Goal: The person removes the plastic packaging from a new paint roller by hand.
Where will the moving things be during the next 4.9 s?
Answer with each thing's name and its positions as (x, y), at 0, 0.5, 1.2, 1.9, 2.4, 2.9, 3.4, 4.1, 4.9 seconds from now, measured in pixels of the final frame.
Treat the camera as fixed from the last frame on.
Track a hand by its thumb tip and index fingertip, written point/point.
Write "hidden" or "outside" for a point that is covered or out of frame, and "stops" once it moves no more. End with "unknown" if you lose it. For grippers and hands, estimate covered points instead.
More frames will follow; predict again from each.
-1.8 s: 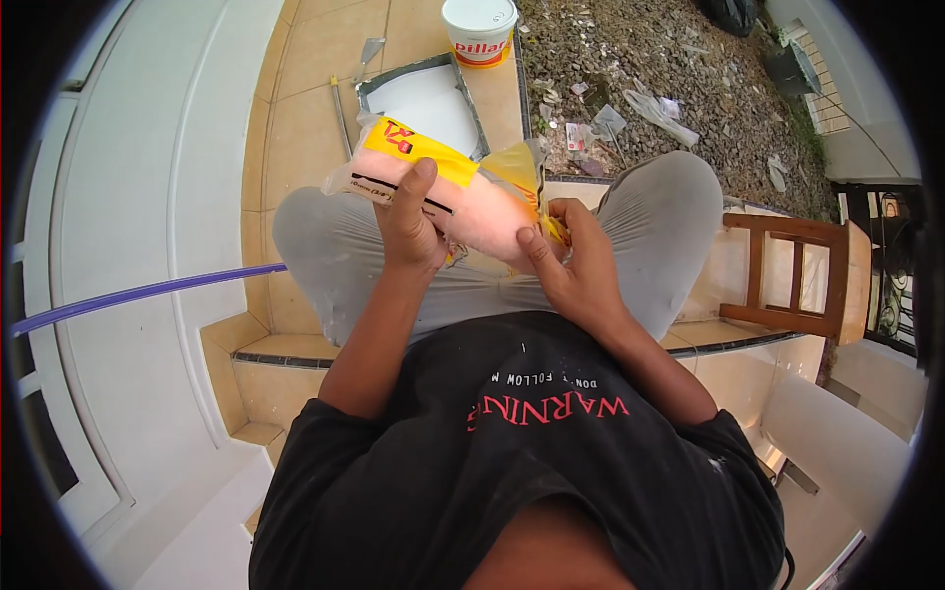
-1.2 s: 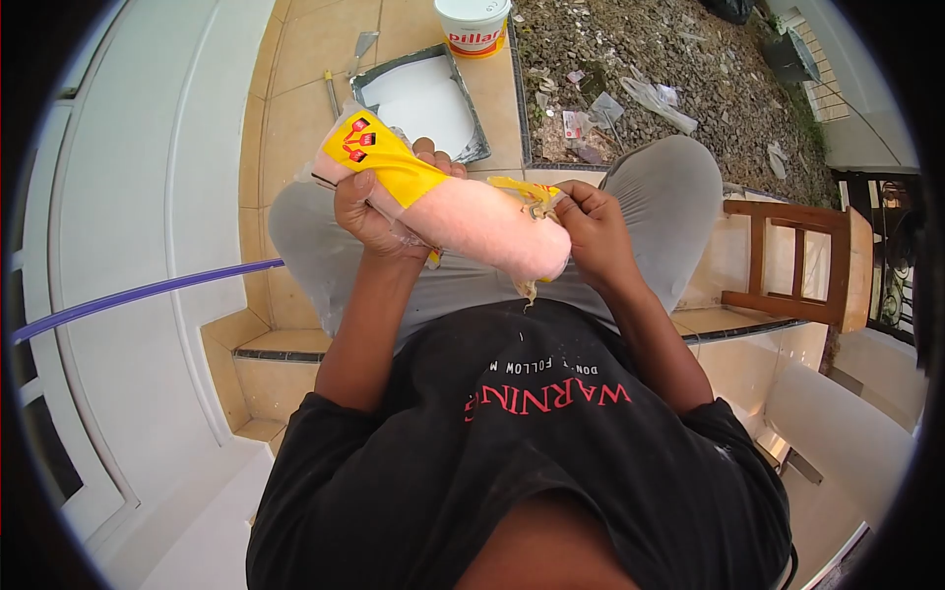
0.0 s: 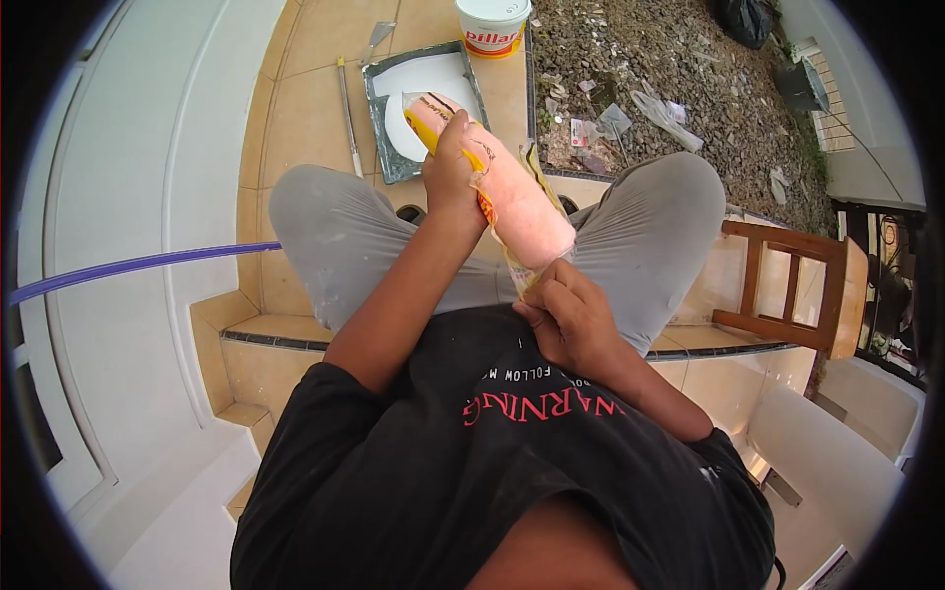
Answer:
pink paint roller: (495, 180) (498, 171) (545, 200) (557, 226) (514, 191) (515, 199) (528, 200) (557, 221) (491, 210)
yellow and clear plastic wrapper: (475, 177) (480, 160) (548, 163) (579, 160) (526, 132) (514, 132) (523, 151) (564, 153) (490, 142)
left hand: (458, 113)/(472, 120) (426, 100)/(477, 106) (499, 96)/(567, 118) (549, 149)/(598, 137) (533, 153)/(524, 114) (515, 159)/(505, 116) (541, 236)/(492, 164) (534, 226)/(499, 242) (514, 166)/(477, 135)
right hand: (519, 309)/(533, 305) (562, 282)/(566, 272) (537, 63)/(527, 69) (562, 63)/(558, 69) (598, 64)/(596, 57) (543, 160)/(547, 132) (561, 166)/(563, 150) (586, 159)/(604, 162) (531, 145)/(534, 134)

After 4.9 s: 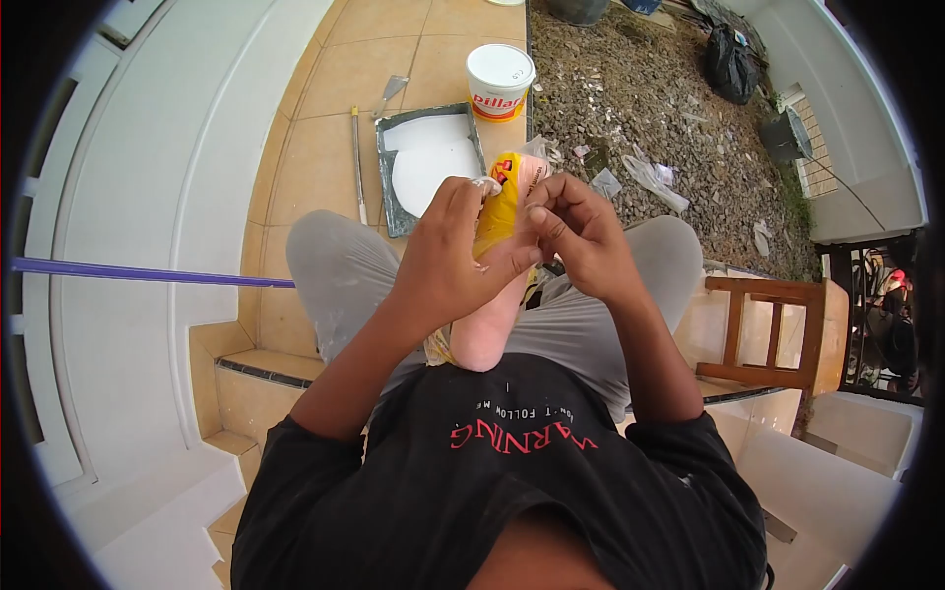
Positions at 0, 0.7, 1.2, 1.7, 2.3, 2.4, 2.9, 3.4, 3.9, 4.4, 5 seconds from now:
pink paint roller: (499, 268) (524, 269) (545, 261) (543, 239) (568, 234) (562, 235) (575, 266) (614, 316) (561, 346) (634, 182) (532, 100)
yellow and clear plastic wrapper: (502, 211) (537, 196) (537, 210) (537, 188) (566, 204) (566, 203) (587, 212) (595, 239) (557, 227) (437, 109) (350, 119)
left hand: (521, 232)/(491, 204) (545, 216)/(525, 215) (546, 234)/(529, 241) (506, 221)/(474, 246) (585, 245)/(560, 198) (591, 235)/(555, 171) (613, 265)/(588, 218) (558, 190)/(593, 184) (506, 74)/(563, 69) (296, 76)/(320, 70) (210, 166)/(230, 154)
right hand: (535, 215)/(538, 205) (556, 229)/(558, 213) (575, 182)/(577, 182) (604, 163)/(599, 159) (623, 198)/(619, 191) (612, 205)/(611, 194) (622, 174)/(618, 173) (595, 173)/(587, 159) (530, 327)/(499, 273) (556, 227)/(527, 214) (525, 223)/(505, 213)

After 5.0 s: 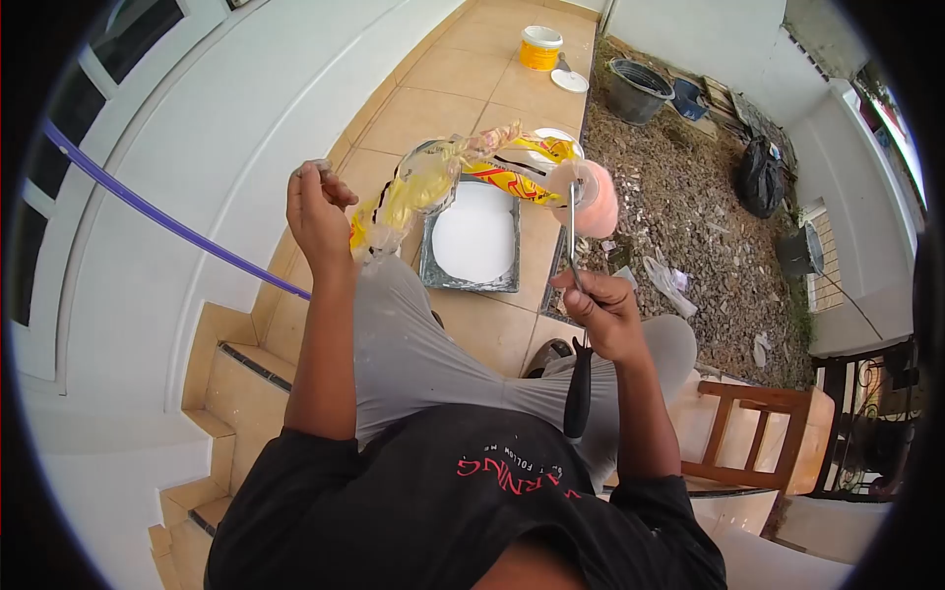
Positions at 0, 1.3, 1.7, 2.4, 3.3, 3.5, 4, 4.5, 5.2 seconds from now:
pink paint roller: (591, 201) (572, 307) (538, 327) (516, 380) (501, 375) (503, 387) (499, 389) (498, 386) (506, 383)
yellow and clear plastic wrapper: (440, 173) (677, 228) (710, 327) (654, 415) (660, 324) (672, 354) (690, 366) (698, 368) (674, 372)
left hand: (309, 165)/(328, 162) (617, 347)/(627, 237) (620, 348)/(607, 309) (572, 419)/(587, 383) (584, 391)/(570, 350) (576, 401)/(565, 362) (576, 408)/(558, 373) (573, 393)/(564, 364) (574, 387)/(564, 362)
right hand: (563, 298)/(548, 287) (663, 250)/(650, 231) (706, 290)/(674, 293) (724, 360)/(700, 383) (709, 328)/(700, 325) (735, 336)/(713, 355) (766, 359)/(742, 330) (756, 355)/(741, 353) (720, 364)/(706, 360)

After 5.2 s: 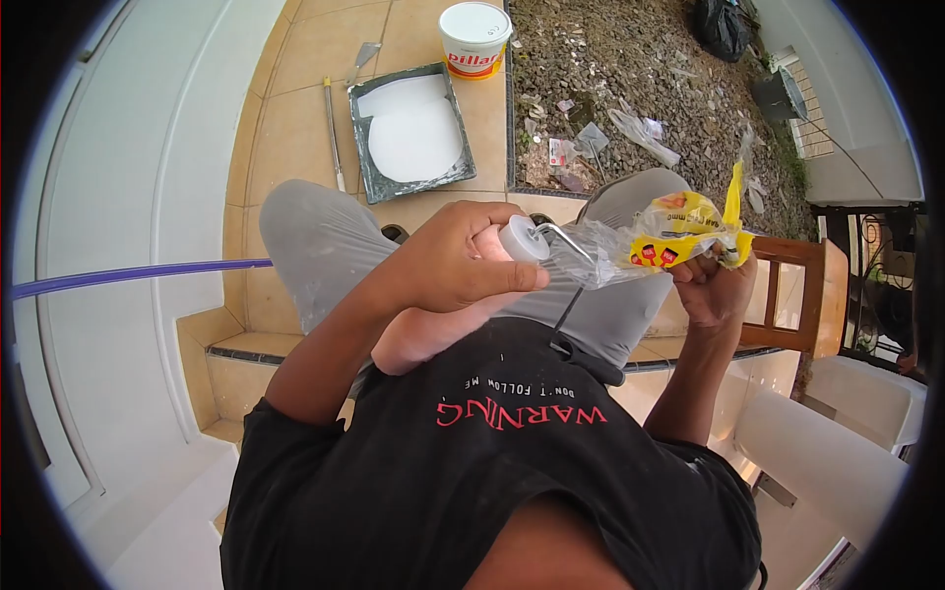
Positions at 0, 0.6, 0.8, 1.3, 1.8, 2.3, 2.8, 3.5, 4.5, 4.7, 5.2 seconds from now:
pink paint roller: (455, 298) (452, 296) (450, 291) (459, 291) (444, 293) (440, 286) (469, 253) (449, 265) (410, 278) (423, 274) (430, 187)
yellow and clear plastic wrapper: (672, 236) (658, 228) (643, 227) (609, 228) (561, 267) (555, 266) (586, 225) (715, 162) hidden hidden hidden
left hand: (540, 284)/(525, 250) (535, 261)/(524, 244) (534, 251)/(525, 236) (546, 254)/(546, 221) (514, 258)/(517, 216) (512, 238)/(506, 205) (588, 282)/(549, 198) (549, 241)/(511, 216) (433, 255)/(415, 177) (433, 320)/(410, 262) (299, 152)/(384, 140)
right hand: (728, 220)/(710, 217) (707, 222)/(704, 245) (688, 231)/(675, 234) (591, 244)/(594, 210) (625, 183)/(599, 188) (573, 267)/(555, 256) (637, 227)/(623, 202) (738, 169)/(751, 184) (466, 186)/(461, 184) (474, 184)/(472, 187) (543, 97)/(531, 107)

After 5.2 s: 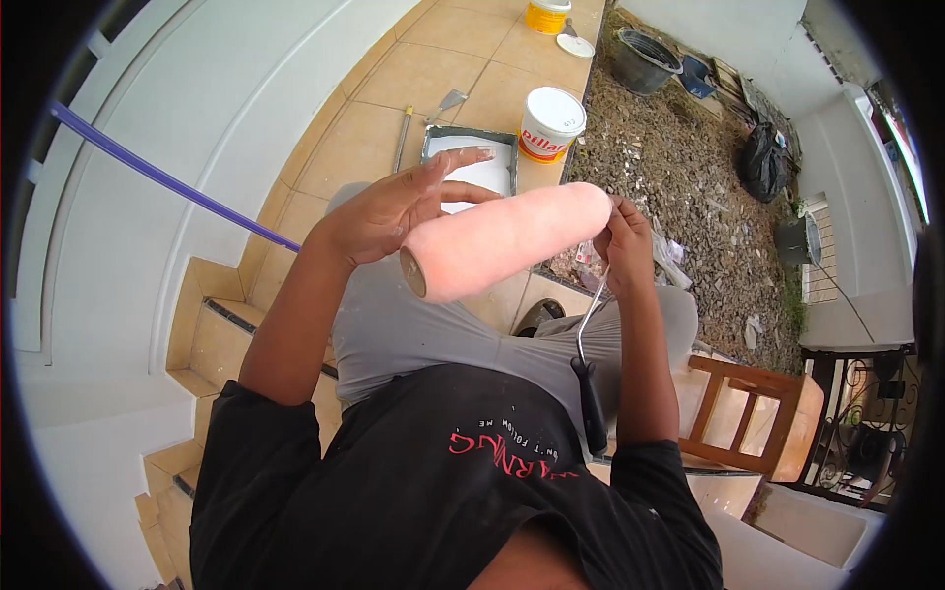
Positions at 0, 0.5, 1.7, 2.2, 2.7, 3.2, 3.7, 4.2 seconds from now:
pink paint roller: (505, 239) (525, 205) (521, 169) (504, 182) (475, 71) (468, 144) (462, 88) (558, 26)
left hand: (450, 166)/(493, 188) (454, 144)/(477, 178) (465, 96)/(474, 116) (461, 105)/(466, 123) (416, 77)/(435, 88) (399, 67)/(413, 83) (368, 68)/(401, 79) (352, 178)/(342, 185)
right hand: (606, 200)/(595, 205) (608, 215)/(597, 221) (651, 96)/(597, 125) (592, 117)/(577, 137) (577, 131)/(563, 135) (545, 150)/(599, 106) (536, 149)/(556, 123) (604, 143)/(600, 148)

